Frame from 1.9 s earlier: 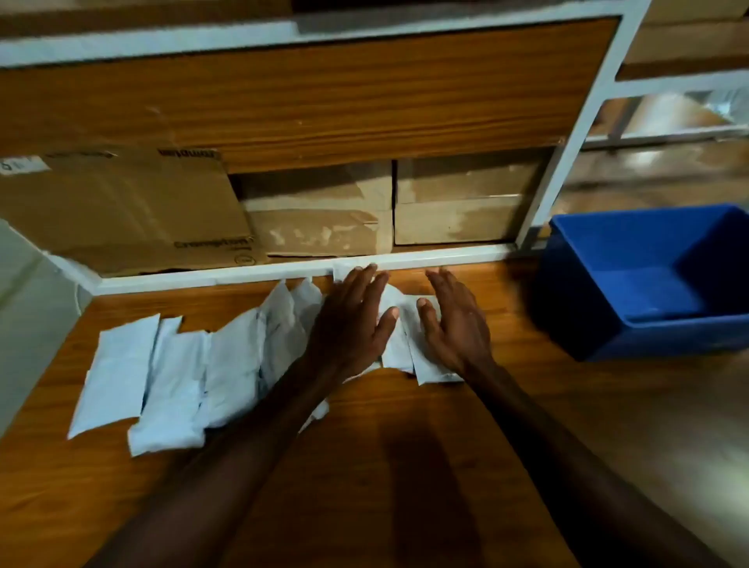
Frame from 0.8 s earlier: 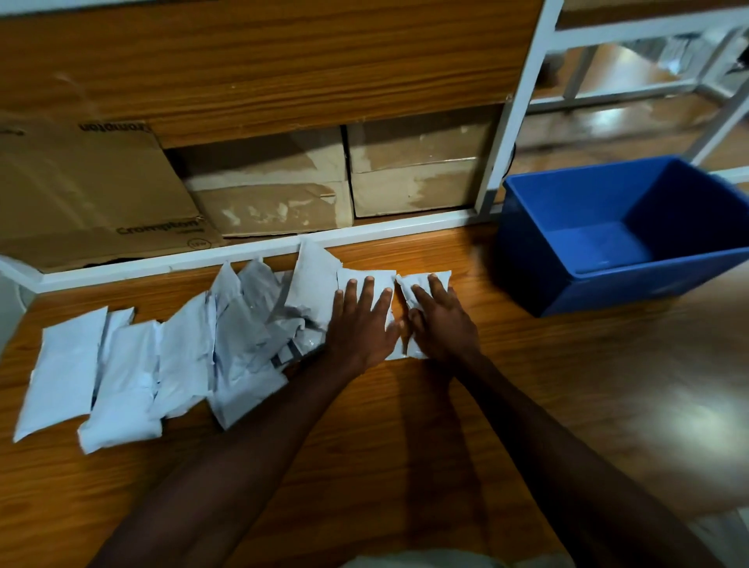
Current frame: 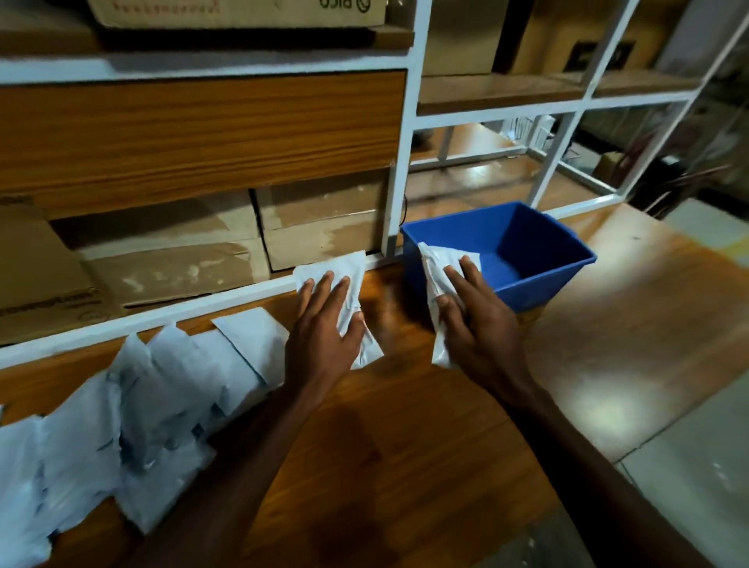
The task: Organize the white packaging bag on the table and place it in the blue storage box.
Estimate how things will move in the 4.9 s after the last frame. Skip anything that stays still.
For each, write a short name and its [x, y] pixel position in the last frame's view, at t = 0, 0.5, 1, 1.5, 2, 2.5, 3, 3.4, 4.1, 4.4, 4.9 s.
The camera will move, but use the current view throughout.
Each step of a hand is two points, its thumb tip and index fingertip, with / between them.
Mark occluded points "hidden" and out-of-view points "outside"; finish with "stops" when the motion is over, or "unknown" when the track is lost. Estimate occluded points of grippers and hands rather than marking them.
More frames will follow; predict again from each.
white packaging bag: [449, 302] [539, 232] [455, 268] [435, 289] [444, 285] stops
white packaging bag: [337, 309] [444, 258] [395, 248] [381, 261] [398, 252] [466, 238] [488, 255] [494, 270] [496, 276] [490, 268] [490, 268]
left hand: [358, 311]/[346, 278] [474, 259]/[451, 229] [429, 244]/[401, 220] [413, 251]/[389, 230] [438, 240]/[412, 218] [505, 228]/[487, 208] [527, 249]/[511, 228] [537, 271]/[511, 250] [535, 266]/[510, 238] [534, 238]/[508, 217] [422, 358]/[387, 339]
right hand: [444, 295]/[449, 263] [531, 227]/[517, 210] [447, 258]/[444, 263] [423, 297]/[416, 274] [430, 279]/[421, 260] [561, 245]/[553, 218] [563, 249]/[560, 225] [560, 250]/[562, 223] [569, 248]/[566, 220] [590, 240]/[572, 220] [489, 332]/[456, 307]

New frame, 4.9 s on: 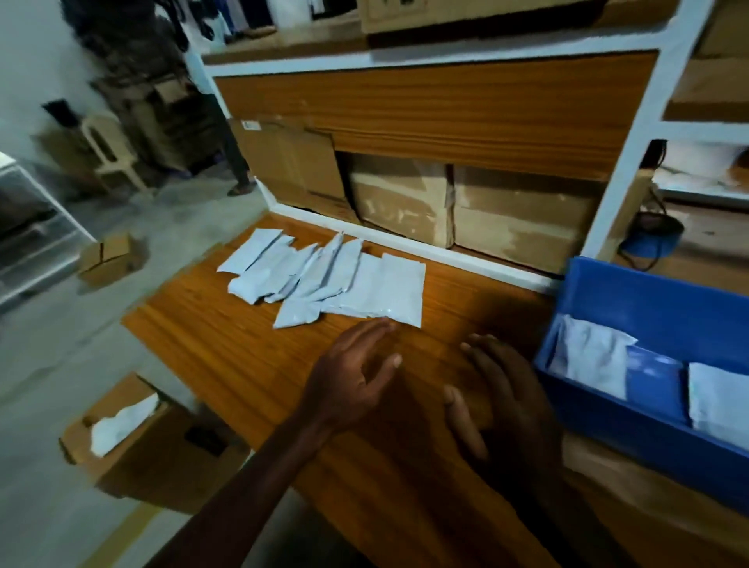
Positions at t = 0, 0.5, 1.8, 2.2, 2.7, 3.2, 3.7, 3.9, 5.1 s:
white packaging bag: [400, 289] [400, 289] [406, 303] [418, 276] [639, 314] [723, 350] [662, 380] [662, 386] hidden
white packaging bag: [318, 267] [318, 267] [329, 271] [342, 247] [485, 273] [580, 283] [579, 270] [578, 273] outside
left hand: [398, 353]/[396, 321] [321, 258]/[320, 239] [332, 276]/[335, 262] [345, 253]/[346, 232] [495, 275]/[490, 246] [614, 292]/[596, 256] [605, 277]/[593, 240] [600, 277]/[589, 242] outside
right hand: [452, 381]/[465, 343] [370, 288]/[393, 272] [394, 296]/[410, 283] [407, 270]/[426, 251] [629, 309]/[657, 280] [719, 344]/[738, 316] [648, 367]/[674, 347] [635, 392]/[659, 356] outside

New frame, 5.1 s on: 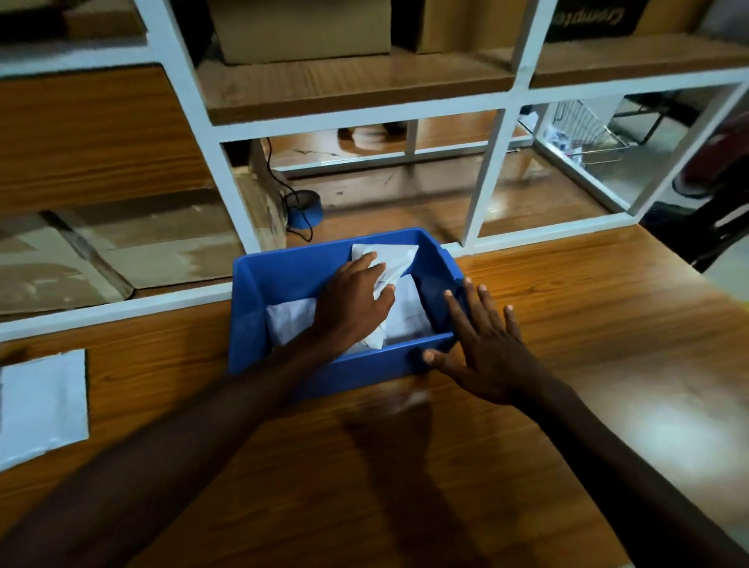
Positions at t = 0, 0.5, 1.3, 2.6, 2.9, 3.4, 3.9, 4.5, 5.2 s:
white packaging bag: [377, 290] [396, 306] [397, 312] hidden [400, 304] stops
white packaging bag: [44, 402] [44, 402] [44, 402] [44, 402] [48, 397] [60, 394] [75, 373] [289, 294] [290, 327]
white packaging bag: hidden hidden hidden outside outside outside outside [172, 324] [181, 315]
left hand: [391, 287]/[383, 265] [422, 329]/[408, 287] [410, 332]/[407, 275] outside outside outside outside [176, 327]/[168, 286] [192, 313]/[176, 274]
right hand: [427, 352]/[448, 289] [425, 356]/[447, 290] [426, 345]/[448, 280] outside/[24, 377] outside/[30, 366] [8, 412]/[34, 380] [19, 394]/[49, 356] [262, 309]/[268, 275] [264, 342]/[269, 313]

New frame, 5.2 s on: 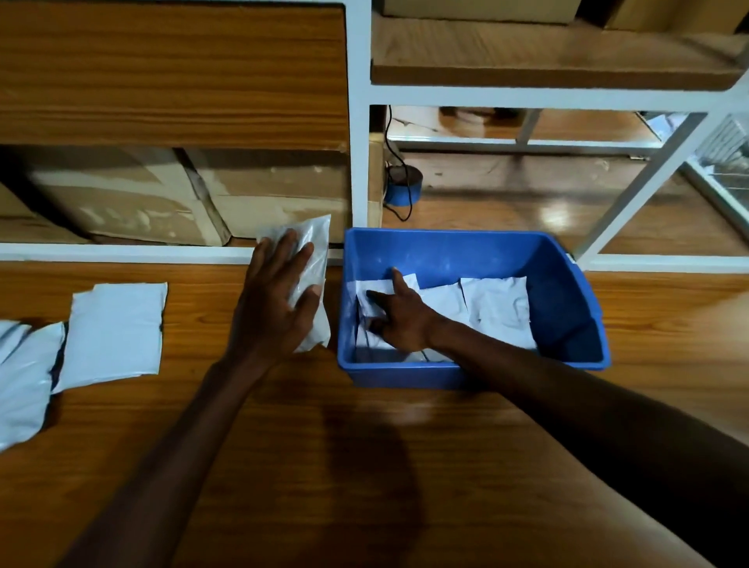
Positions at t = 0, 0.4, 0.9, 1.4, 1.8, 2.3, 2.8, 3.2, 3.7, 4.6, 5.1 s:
white packaging bag: [298, 281] [292, 292] [304, 272] [453, 291] [457, 311] [455, 314] stops
white packaging bag: [126, 329] [126, 329] [126, 329] [126, 329] [126, 329] [126, 329] [126, 329] [126, 329] [126, 329] [178, 333] [198, 344]
white packaging bag: [77, 342] [77, 342] [77, 342] [77, 342] [77, 342] [77, 342] [77, 342] [77, 342] [77, 342] [123, 330] [133, 335]
left hand: [317, 284]/[304, 240] [309, 294]/[298, 252] [321, 277]/[312, 232] [470, 297]/[471, 249] [489, 329]/[471, 288] [482, 352]/[473, 291] [493, 326]/[483, 268] [212, 405]/[205, 369] outside [134, 321]/[130, 295] [132, 335]/[133, 310]
right hand: [365, 324]/[370, 293] [395, 358]/[370, 297] [376, 335]/[376, 279] [558, 355]/[559, 290] [564, 352]/[570, 295] [560, 350]/[566, 300] [565, 351]/[560, 289] [289, 409]/[286, 345] [61, 355]/[93, 315] [138, 338]/[158, 300] [159, 353]/[187, 320]

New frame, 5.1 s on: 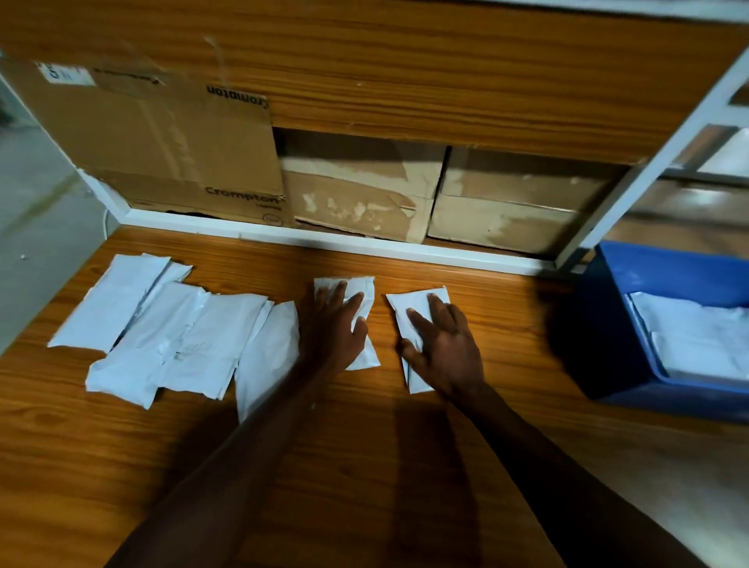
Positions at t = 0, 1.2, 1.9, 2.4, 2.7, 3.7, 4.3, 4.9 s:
white packaging bag: [421, 337] outside [744, 345] outside stops
white packaging bag: [348, 321] [743, 299] [719, 284] [694, 302] [693, 327] [694, 334] [705, 321] [705, 321]
left hand: [361, 321]/[357, 296] outside outside outside/[733, 268] outside/[731, 290] outside/[720, 314] outside/[747, 331] [339, 442]/[325, 393]
right hand: [402, 343]/[412, 313] outside [719, 343]/[718, 309] outside outside outside outside [408, 434]/[405, 386]

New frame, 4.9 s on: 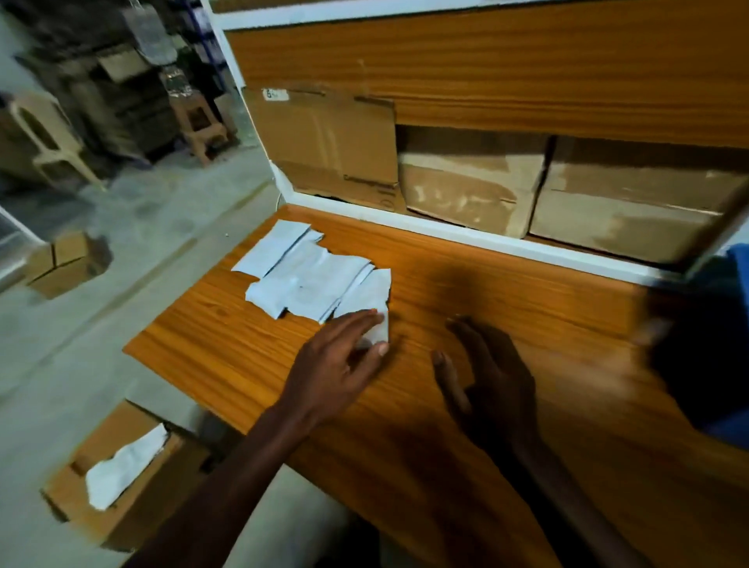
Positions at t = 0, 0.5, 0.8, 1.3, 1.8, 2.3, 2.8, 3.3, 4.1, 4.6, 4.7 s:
white packaging bag: [328, 286] [328, 286] [325, 287] [343, 293] [342, 269] [439, 282] outside outside outside outside outside
white packaging bag: [284, 280] [284, 280] [291, 283] [297, 286] [299, 283] [364, 265] [613, 350] outside [681, 276] [698, 287] [712, 286]
left hand: [385, 343]/[385, 313] [276, 280]/[284, 260] [300, 273]/[306, 253] [304, 283]/[309, 263] [302, 283]/[305, 259] [367, 263]/[369, 232] [636, 351]/[624, 300] outside [703, 273]/[682, 226] [722, 282]/[700, 234] [739, 281]/[716, 231]
right hand: [439, 352]/[449, 322] [298, 284]/[320, 268] [300, 279]/[320, 256] [311, 290]/[325, 264] [315, 274]/[329, 256] [411, 279]/[432, 251] [741, 403]/outside outside [729, 340]/[728, 315] [723, 351]/[726, 313] [743, 340]/[746, 301]

